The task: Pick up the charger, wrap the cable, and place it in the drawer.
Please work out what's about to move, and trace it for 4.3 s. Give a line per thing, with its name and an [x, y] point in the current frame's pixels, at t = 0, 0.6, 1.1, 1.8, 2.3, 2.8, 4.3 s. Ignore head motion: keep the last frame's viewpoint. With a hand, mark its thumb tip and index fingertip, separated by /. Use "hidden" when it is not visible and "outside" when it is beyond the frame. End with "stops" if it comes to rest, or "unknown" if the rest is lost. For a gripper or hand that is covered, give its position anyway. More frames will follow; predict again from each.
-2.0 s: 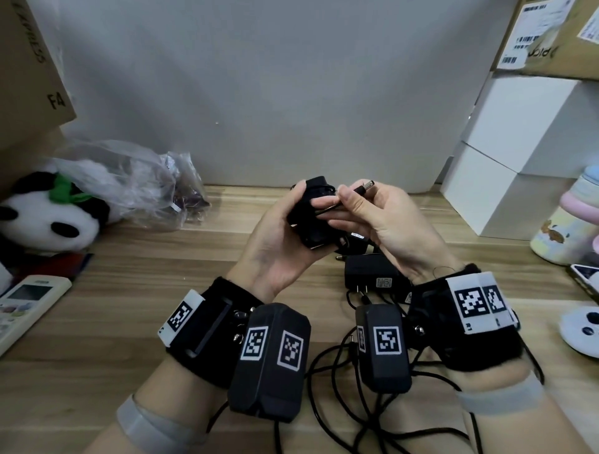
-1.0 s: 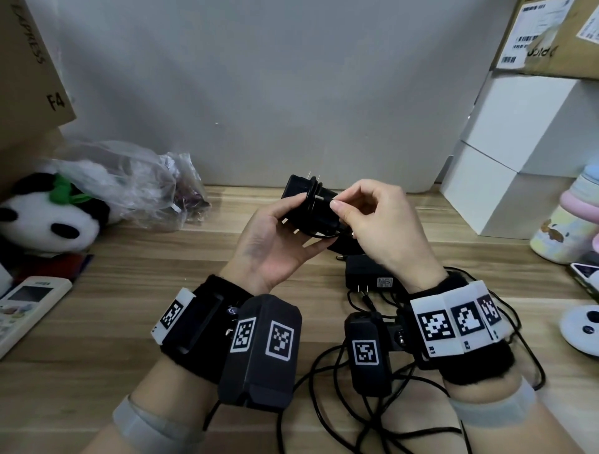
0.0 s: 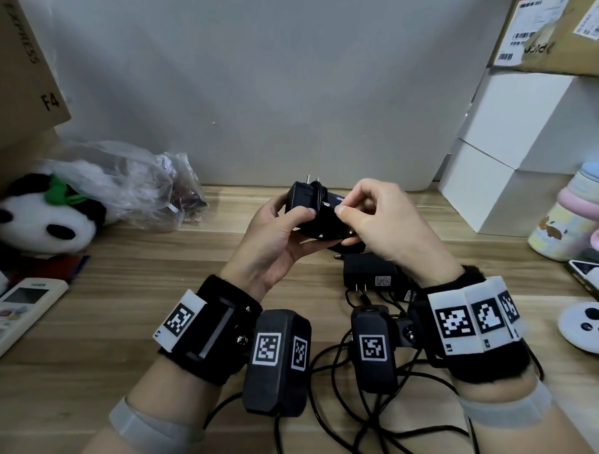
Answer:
black charger with cable: [315, 210] [313, 214] [305, 207] [306, 210] [304, 211] [319, 219] [328, 236]
left hand: [315, 216]/[320, 199] [319, 223]/[314, 191] [310, 219]/[308, 185] [309, 222]/[308, 187] [306, 219]/[309, 194] [321, 223]/[323, 209] [327, 231]/[334, 217]
right hand: [335, 204]/[341, 212] [334, 211]/[339, 217] [323, 207]/[325, 210] [324, 210]/[322, 211] [322, 208]/[326, 212] [336, 214]/[342, 221] [329, 203]/[332, 205]

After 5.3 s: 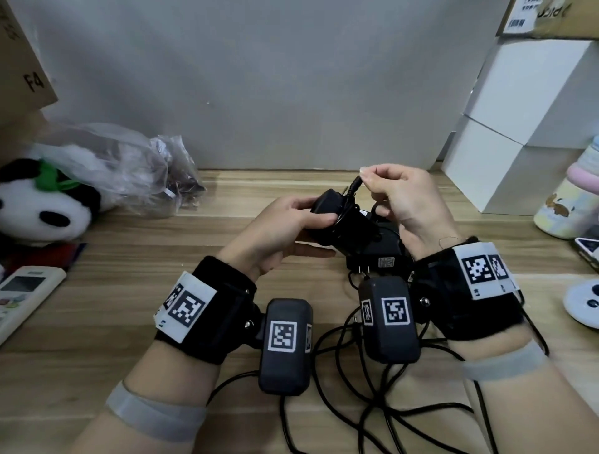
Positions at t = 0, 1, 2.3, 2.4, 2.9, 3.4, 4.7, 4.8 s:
black charger with cable: [339, 222] [488, 409] outside outside outside outside hidden hidden
left hand: [335, 221]/[347, 207] [519, 357]/[538, 371] outside outside outside outside [323, 284]/[332, 289] [325, 281]/[332, 284]
right hand: [357, 171]/[359, 177] [527, 369]/[482, 367] outside outside outside outside [417, 276]/[433, 293] [401, 273]/[422, 290]

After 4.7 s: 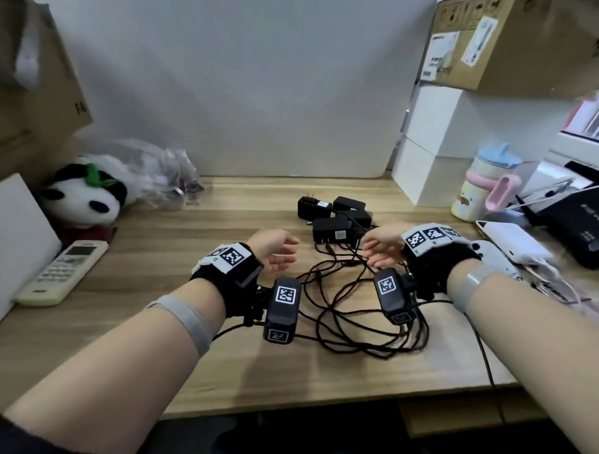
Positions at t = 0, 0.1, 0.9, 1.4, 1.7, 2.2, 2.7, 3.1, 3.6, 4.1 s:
black charger with cable: [314, 209] [314, 209] [314, 209] [314, 209] [314, 209] [328, 198] [297, 181] [193, 202] [250, 199] [302, 211]
loose tangled black cable: [356, 309] [356, 309] [353, 296] [342, 301] [338, 298] [344, 311] stops
left hand: [296, 243]/[302, 245] [298, 242]/[303, 244] [325, 245]/[345, 231] [286, 229]/[283, 245] [280, 250]/[263, 252] [277, 226]/[263, 217] [308, 188]/[305, 184] [199, 190]/[215, 203] [265, 200]/[254, 205] [298, 214]/[313, 216]
right hand: [359, 240]/[366, 246] [350, 240]/[361, 247] [338, 139]/[331, 154] [350, 248]/[358, 255] [343, 213]/[351, 220] [334, 170]/[336, 179] [337, 116]/[342, 135] [400, 182]/[408, 204] [410, 166]/[408, 175] [344, 215]/[336, 212]

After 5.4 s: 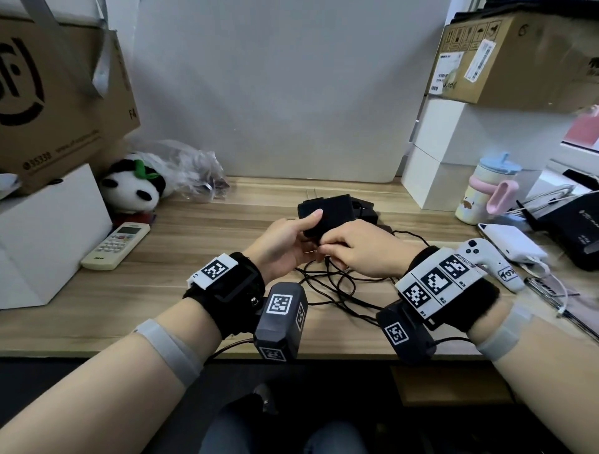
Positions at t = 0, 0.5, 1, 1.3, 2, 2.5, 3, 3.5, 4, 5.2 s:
black charger with cable: [327, 215] [329, 213] [331, 207] [319, 217] [337, 222] [308, 221] [330, 256] [311, 173] [298, 233] [336, 252]
left hand: [322, 213]/[329, 224] [322, 209]/[330, 221] [318, 198]/[336, 212] [315, 214]/[311, 220] [322, 224]/[332, 220] [305, 217]/[300, 218] [321, 253]/[330, 246] [294, 181]/[314, 178] [296, 234]/[287, 226] [323, 247]/[333, 241]
right hand: [318, 246]/[334, 264] [327, 247]/[326, 268] [323, 233]/[345, 255] [323, 242]/[330, 266] [341, 229]/[332, 230] [322, 233]/[326, 254] [331, 210]/[337, 220] [322, 246]/[326, 270] [322, 230]/[330, 256] [357, 194]/[359, 217]

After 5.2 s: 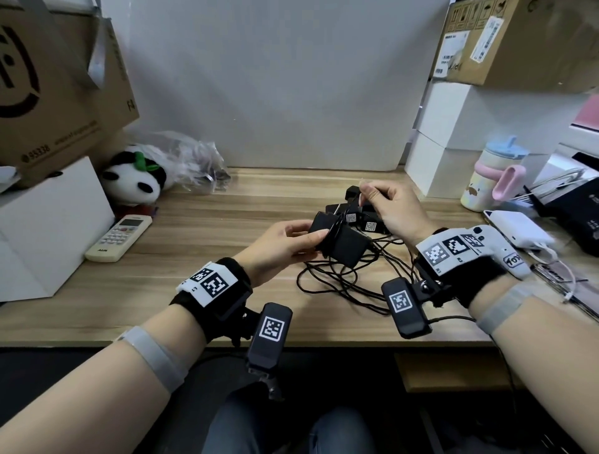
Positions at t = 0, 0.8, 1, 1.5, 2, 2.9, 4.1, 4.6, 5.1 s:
black charger with cable: [338, 240] [308, 220] [314, 234] [342, 229] [344, 245] [315, 235] [308, 235] [307, 225] [304, 235]
left hand: [325, 235]/[335, 229] [305, 218]/[295, 213] [307, 234]/[305, 225] [324, 230]/[334, 219] [330, 239]/[337, 235] [310, 238]/[300, 241] [315, 240]/[322, 246] [316, 229]/[323, 231] [309, 235]/[311, 235]
right hand: [359, 181]/[361, 204] [335, 225]/[340, 249] [354, 190]/[353, 211] [344, 224]/[342, 236] [363, 187]/[358, 206] [333, 229]/[332, 226] [321, 242]/[328, 242] [321, 230]/[325, 235] [323, 243]/[328, 243]

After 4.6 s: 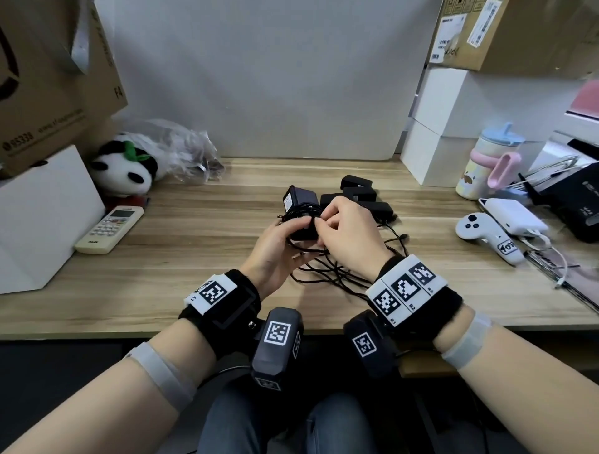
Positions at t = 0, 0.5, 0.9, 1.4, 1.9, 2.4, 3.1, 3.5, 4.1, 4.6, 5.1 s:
black charger with cable: [301, 212] [298, 223] [299, 221] [303, 227] [296, 224] [303, 221] [308, 240] [312, 241] [322, 262] [352, 275] [428, 304]
left hand: [310, 217]/[318, 219] [304, 223]/[306, 223] [306, 219]/[315, 221] [310, 224]/[322, 226] [303, 224]/[312, 223] [304, 222]/[320, 222] [309, 238]/[321, 240] [315, 239]/[324, 236] [330, 258]/[339, 262] [371, 259]/[366, 270] [434, 302]/[431, 280]
right hand: [316, 217]/[320, 223] [317, 231]/[322, 231] [317, 217]/[321, 221] [322, 222]/[326, 223] [311, 225]/[315, 216] [314, 225]/[318, 216] [312, 227]/[319, 235] [318, 208]/[321, 216] [322, 217]/[325, 224] [343, 237]/[343, 255] [433, 276]/[424, 288]

